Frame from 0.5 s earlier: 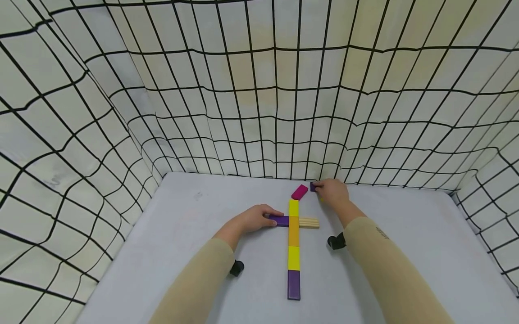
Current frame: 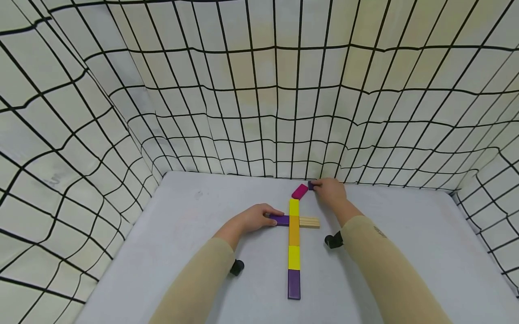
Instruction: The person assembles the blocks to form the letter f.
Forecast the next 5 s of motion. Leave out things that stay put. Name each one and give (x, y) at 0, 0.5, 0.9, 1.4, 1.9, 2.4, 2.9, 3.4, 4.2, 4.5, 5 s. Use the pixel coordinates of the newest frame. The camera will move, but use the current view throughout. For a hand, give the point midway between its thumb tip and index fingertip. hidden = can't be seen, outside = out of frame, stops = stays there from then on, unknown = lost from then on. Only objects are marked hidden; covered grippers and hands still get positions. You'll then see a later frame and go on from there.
small yellow cube: hidden hidden hidden (328, 198) (327, 198) (326, 195) (323, 191) (322, 189) stops
right hand: (303, 185) (302, 185) (304, 185) (316, 188) (317, 197) (317, 196) (315, 192) (314, 188) stops

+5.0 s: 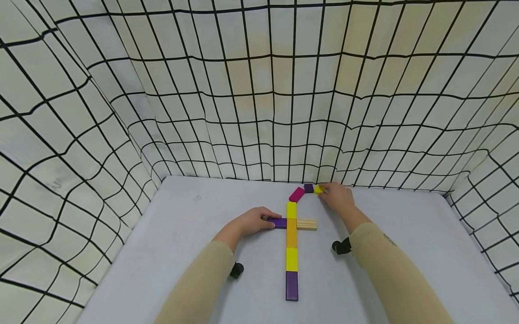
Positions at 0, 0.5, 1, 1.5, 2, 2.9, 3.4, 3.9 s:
right hand: (310, 190) (316, 188) (326, 194) (326, 200) (325, 200) (320, 197) stops

